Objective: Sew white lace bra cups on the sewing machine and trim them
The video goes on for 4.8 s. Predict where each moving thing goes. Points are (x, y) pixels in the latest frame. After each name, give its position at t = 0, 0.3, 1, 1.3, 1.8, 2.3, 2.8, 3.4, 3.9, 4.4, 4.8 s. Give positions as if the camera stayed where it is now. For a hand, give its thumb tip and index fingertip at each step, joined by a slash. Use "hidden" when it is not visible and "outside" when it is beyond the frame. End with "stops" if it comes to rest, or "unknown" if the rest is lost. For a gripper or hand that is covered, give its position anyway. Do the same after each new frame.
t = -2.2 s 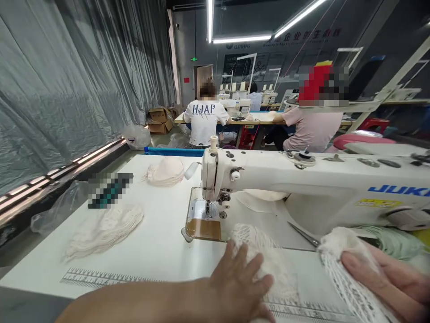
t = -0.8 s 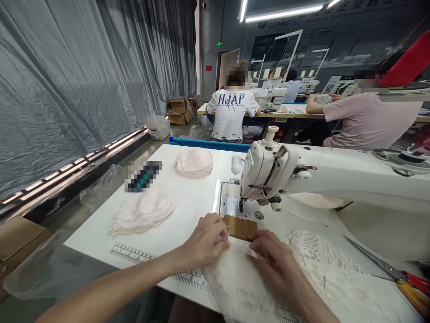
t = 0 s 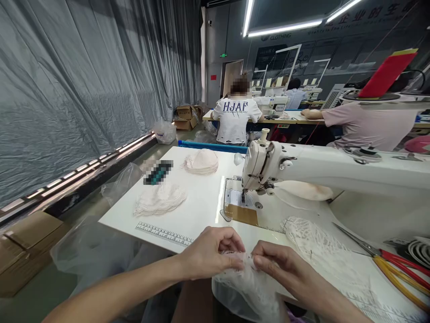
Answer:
white lace bra cup: (247, 287) (248, 304) (242, 283) (246, 247) (240, 232) (244, 226) (248, 228) (247, 219) (247, 210) (249, 202) (250, 203)
left hand: (248, 271)/(244, 257) (256, 286)/(247, 281) (248, 266)/(244, 255) (249, 226)/(242, 225) (242, 210)/(245, 211) (241, 206)/(247, 210) (244, 209)/(243, 213) (241, 203)/(240, 210) (247, 210)/(243, 211) (241, 209)/(246, 213) (243, 214)/(243, 219)
right hand: (251, 252)/(259, 273) (256, 262)/(265, 285) (248, 247)/(247, 246) (251, 217)/(250, 218) (248, 227)/(243, 212) (254, 209)/(249, 205) (252, 204)/(249, 205) (255, 213)/(253, 207) (253, 219)/(249, 207) (252, 218)/(250, 217) (262, 215)/(249, 220)

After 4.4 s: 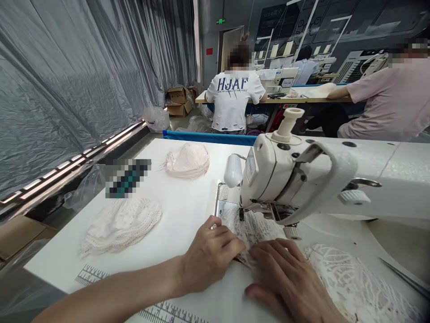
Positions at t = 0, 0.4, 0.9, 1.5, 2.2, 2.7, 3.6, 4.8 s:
white lace bra cup: (249, 231) (250, 233) (247, 233) (248, 229) (240, 212) (243, 213) (212, 256) (205, 279)
left hand: (236, 245)/(244, 249) (238, 250)/(239, 258) (239, 252)/(241, 260) (242, 254)/(242, 257) (243, 238)/(244, 224) (235, 230)/(239, 232) (201, 292)/(194, 307) (226, 238)/(235, 233)
right hand: (253, 269)/(250, 259) (271, 266)/(249, 264) (270, 275)/(248, 272) (253, 303)/(247, 260) (253, 255)/(247, 225) (257, 254)/(251, 235) (252, 288)/(236, 272) (264, 277)/(244, 273)

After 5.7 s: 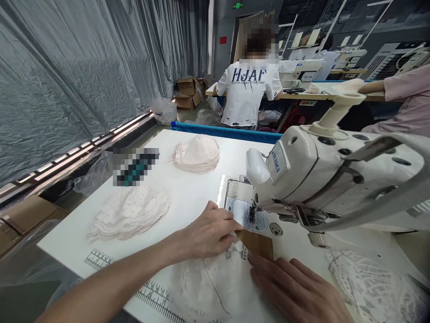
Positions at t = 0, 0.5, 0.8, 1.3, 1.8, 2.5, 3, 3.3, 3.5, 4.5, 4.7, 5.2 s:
white lace bra cup: (212, 276) (210, 270) (225, 265) (227, 209) (224, 204) (227, 197) (220, 204) (207, 233) outside outside outside outside
left hand: (232, 232)/(242, 235) (226, 214)/(235, 212) (235, 245)/(237, 256) (240, 216)/(238, 222) unknown
right hand: (278, 296)/(251, 274) (276, 298)/(251, 273) (266, 285)/(251, 270) (256, 268)/(252, 238) (258, 275)/(252, 242) (258, 276)/(252, 242) unknown

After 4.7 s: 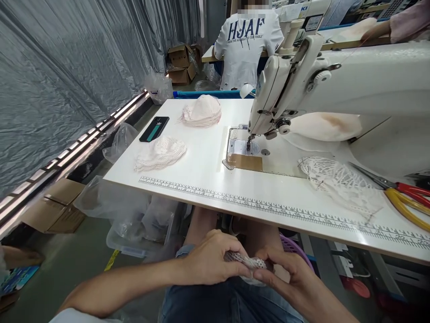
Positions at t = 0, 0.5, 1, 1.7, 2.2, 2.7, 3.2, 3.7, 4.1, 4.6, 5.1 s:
white lace bra cup: (249, 267) (245, 262) (242, 263) (242, 265) (243, 263) (245, 256) (242, 249) (223, 183) (230, 170) (238, 162) (229, 145)
left hand: (256, 276)/(249, 268) (256, 273)/(249, 263) (255, 274)/(249, 263) (257, 271)/(247, 260) (255, 268)/(247, 259) (248, 255)/(247, 251) (246, 249)/(244, 248) (248, 166)/(244, 168) (253, 159)/(250, 160) (246, 146)/(245, 153) (243, 150)/(243, 150)
right hand: (251, 264)/(254, 271) (252, 259)/(249, 254) (252, 259)/(248, 263) (253, 256)/(251, 266) (252, 255)/(253, 264) (248, 247)/(255, 255) (244, 242)/(249, 257) (252, 173)/(263, 185) (272, 155)/(255, 159) (267, 159)/(252, 160) (254, 166)/(251, 156)

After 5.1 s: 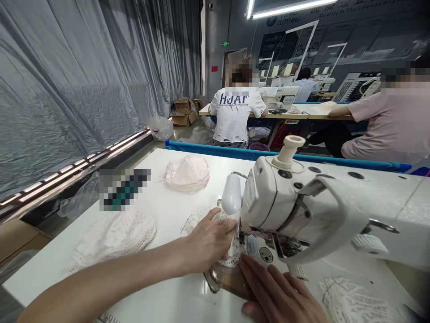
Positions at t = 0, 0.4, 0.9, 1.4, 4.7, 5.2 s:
left hand: (230, 247)/(230, 246) (239, 266)/(233, 268) (239, 257)/(246, 258) (234, 262)/(237, 263) (241, 255)/(239, 265) (242, 256)/(246, 262)

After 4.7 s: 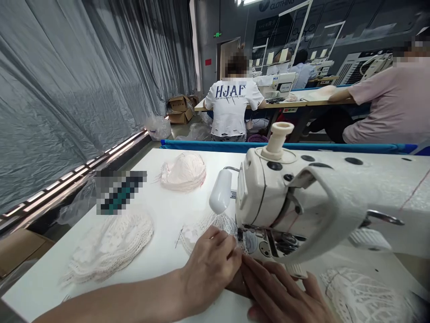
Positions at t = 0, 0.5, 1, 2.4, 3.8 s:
white lace bra cup: (208, 230) (207, 229) (205, 232) (212, 221) (252, 266)
left hand: (239, 252)/(237, 263) (240, 254)/(244, 259) (247, 262)/(251, 256) (229, 234)/(231, 241) (230, 259)/(234, 261)

